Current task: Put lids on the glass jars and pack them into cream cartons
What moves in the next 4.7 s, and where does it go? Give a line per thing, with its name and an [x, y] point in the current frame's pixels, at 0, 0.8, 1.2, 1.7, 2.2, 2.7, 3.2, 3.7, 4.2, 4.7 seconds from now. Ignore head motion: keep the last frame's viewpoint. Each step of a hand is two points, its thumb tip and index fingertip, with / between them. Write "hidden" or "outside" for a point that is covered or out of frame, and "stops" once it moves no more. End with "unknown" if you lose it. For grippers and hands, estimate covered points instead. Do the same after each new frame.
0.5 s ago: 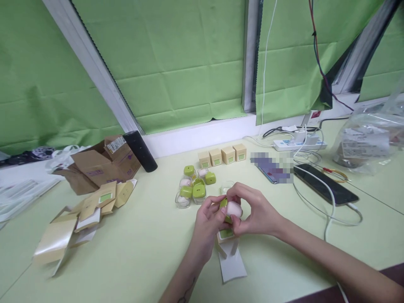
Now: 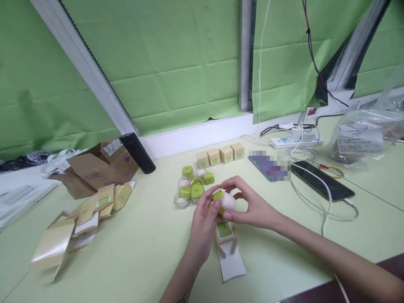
green lid with white insert: [224, 203] [219, 215] [219, 218] [217, 226] [217, 229] [215, 213] [215, 210] [217, 211] [215, 213] [215, 209]
left hand: [217, 200]/[217, 190] [214, 204]/[222, 205] [217, 211]/[221, 207] [205, 203]/[220, 214] [206, 205]/[217, 216] [220, 206]/[217, 201] [224, 210]/[216, 200] [225, 210]/[218, 196] [226, 218]/[222, 197] [227, 208]/[216, 190]
right hand: [225, 213]/[222, 190] [222, 229]/[214, 211] [222, 231]/[216, 214] [226, 238]/[209, 220] [219, 244]/[208, 228] [226, 222]/[215, 202] [231, 220]/[215, 204] [231, 223]/[216, 206] [226, 225]/[216, 214] [228, 223]/[214, 203]

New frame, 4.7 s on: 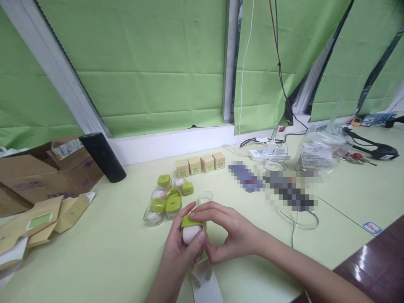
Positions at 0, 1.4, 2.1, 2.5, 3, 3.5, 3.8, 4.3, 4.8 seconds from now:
green lid with white insert: [193, 229] [213, 196] [207, 195] [212, 198] [216, 196] [216, 192] [228, 180] [221, 193] [219, 196]
clear glass jar: [205, 199] [205, 199] [205, 199] [205, 199] [205, 199] [205, 199] [211, 205] [219, 203] [220, 208]
cream carton with green label: [201, 264] [197, 237] [179, 231] [196, 242] [200, 235] stops
left hand: [206, 227]/[195, 205] [196, 259]/[205, 232] [170, 226]/[177, 217] [193, 253]/[199, 229] [193, 239]/[190, 215] [188, 223]/[185, 207] [213, 209]/[212, 187] [224, 211]/[214, 199] [219, 209]/[210, 187]
right hand: [206, 245]/[191, 222] [210, 199]/[208, 192] [204, 204]/[204, 188] [207, 205]/[206, 193] [210, 202]/[211, 191] [211, 192]/[212, 186] [225, 174]/[222, 176] [216, 201]/[213, 188] [217, 206]/[211, 192]

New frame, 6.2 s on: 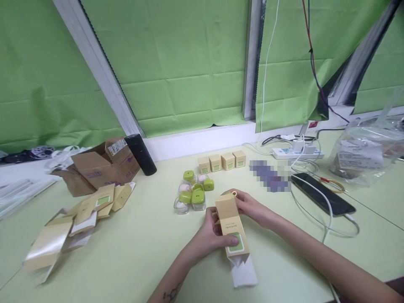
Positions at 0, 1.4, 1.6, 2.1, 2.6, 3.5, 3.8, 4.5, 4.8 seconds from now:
cream carton with green label: [232, 232] [221, 218] [217, 215] [211, 216] [213, 216] [219, 216] [221, 216] [227, 219] [226, 219]
left hand: [236, 242]/[224, 215] [219, 209]/[216, 203] [214, 206]/[212, 196] [208, 206]/[204, 199] [211, 206]/[207, 200] [215, 208]/[207, 197] [221, 214]/[209, 196] [233, 232]/[227, 211] [230, 228]/[217, 208]
right hand: [227, 198]/[224, 199] [233, 190]/[220, 198] [236, 255]/[218, 194] [225, 245]/[217, 237] [224, 231]/[219, 226] [224, 244]/[219, 195] [224, 237]/[223, 187] [231, 210]/[228, 208] [226, 205]/[224, 207]

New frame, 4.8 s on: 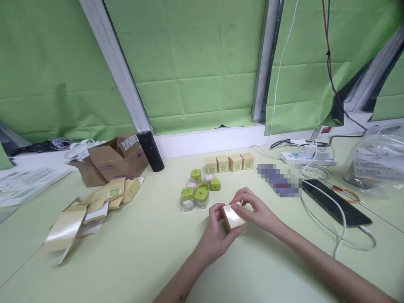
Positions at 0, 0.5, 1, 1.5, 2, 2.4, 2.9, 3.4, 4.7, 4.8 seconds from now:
cream carton with green label: [233, 219] [234, 221] [226, 171] stops
green jar lid: [214, 184] [214, 184] [214, 184] [223, 194] [237, 206] [238, 202] [245, 194] [251, 192] [248, 218] [252, 212]
clear glass jar: [209, 179] [209, 179] [209, 179] [209, 179] [209, 179] [209, 180] [222, 183] [236, 210] [225, 217] [225, 217]
pale pink rounded insert: [209, 178] [209, 178] [209, 178] [209, 178] [209, 178] [215, 185] [224, 195] [235, 209] [236, 205] [241, 199]
left hand: [237, 228]/[224, 207] [239, 232]/[224, 206] [184, 195]/[178, 188] [193, 198]/[185, 192] [198, 197]/[187, 186] [212, 180]/[215, 176] [223, 192]/[227, 180] [237, 216]/[234, 201] [229, 221]/[220, 206] [229, 223]/[222, 206]
right hand: [234, 204]/[232, 206] [240, 240]/[228, 211] [226, 171]/[226, 163] [220, 199]/[217, 191] [234, 210]/[231, 204] [233, 207]/[231, 202] [241, 189]/[237, 191] [252, 184]/[246, 186] [239, 201]/[237, 206] [244, 196]/[239, 200]

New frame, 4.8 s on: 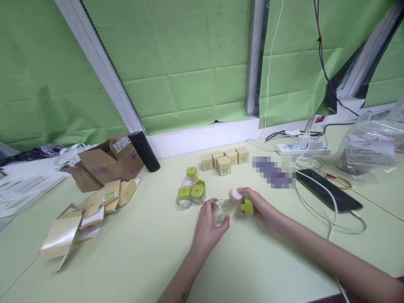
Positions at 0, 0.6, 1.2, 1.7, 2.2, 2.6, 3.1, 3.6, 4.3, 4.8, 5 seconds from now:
green jar lid: [247, 206] [242, 203] [225, 205] [243, 184] [223, 203] [214, 201] [219, 201] [222, 201] [223, 203] [224, 214] [226, 226]
pale pink rounded insert: [235, 194] [223, 203] [210, 203] [220, 208] [224, 211] [227, 214] hidden hidden hidden hidden hidden
left hand: [225, 218]/[217, 202] [223, 205]/[216, 196] [214, 205]/[206, 198] [222, 216]/[223, 204] [226, 209]/[217, 201] [206, 198]/[211, 188] [213, 201]/[221, 196] [215, 203]/[222, 198] [214, 203]/[221, 199] [224, 213]/[228, 212] [224, 213]/[224, 215]
right hand: [238, 191]/[234, 195] [228, 208]/[223, 196] [225, 211]/[224, 211] [234, 191]/[235, 193] [227, 191]/[226, 195] [227, 197]/[231, 195] [227, 204]/[221, 202] [229, 203]/[224, 201] [230, 204]/[221, 205] [226, 233]/[218, 199] [227, 231]/[217, 212]

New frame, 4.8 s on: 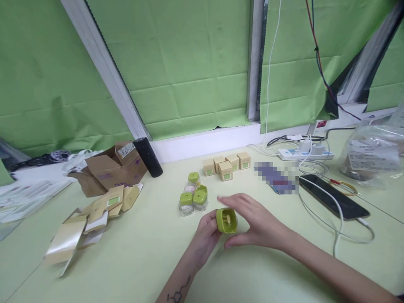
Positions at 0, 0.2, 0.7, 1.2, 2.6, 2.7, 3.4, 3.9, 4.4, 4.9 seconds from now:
green jar lid: [227, 221] [229, 232] [248, 183] [239, 207] [242, 194] [234, 192] [231, 217] [238, 225] [235, 233] [217, 211]
clear glass jar: [228, 224] [228, 223] [229, 222] [225, 214] [232, 221] stops
pale pink rounded insert: hidden hidden [229, 221] [225, 207] [210, 204] [211, 205] [221, 215] [227, 220] [228, 228] [216, 217]
left hand: [226, 219]/[230, 219] [226, 219]/[226, 221] [231, 224]/[229, 210] [224, 212]/[223, 204] [206, 202]/[208, 196] [207, 203]/[210, 198] [218, 208]/[220, 213] [232, 220]/[229, 214] [232, 221]/[239, 220] [229, 220]/[222, 201]
right hand: [228, 240]/[220, 205] [230, 238]/[219, 218] [245, 191]/[241, 176] [230, 221]/[226, 204] [244, 205]/[238, 188] [237, 203]/[231, 185] [236, 224]/[223, 207] [239, 231]/[225, 216] [233, 234]/[228, 222] [232, 242]/[222, 207]

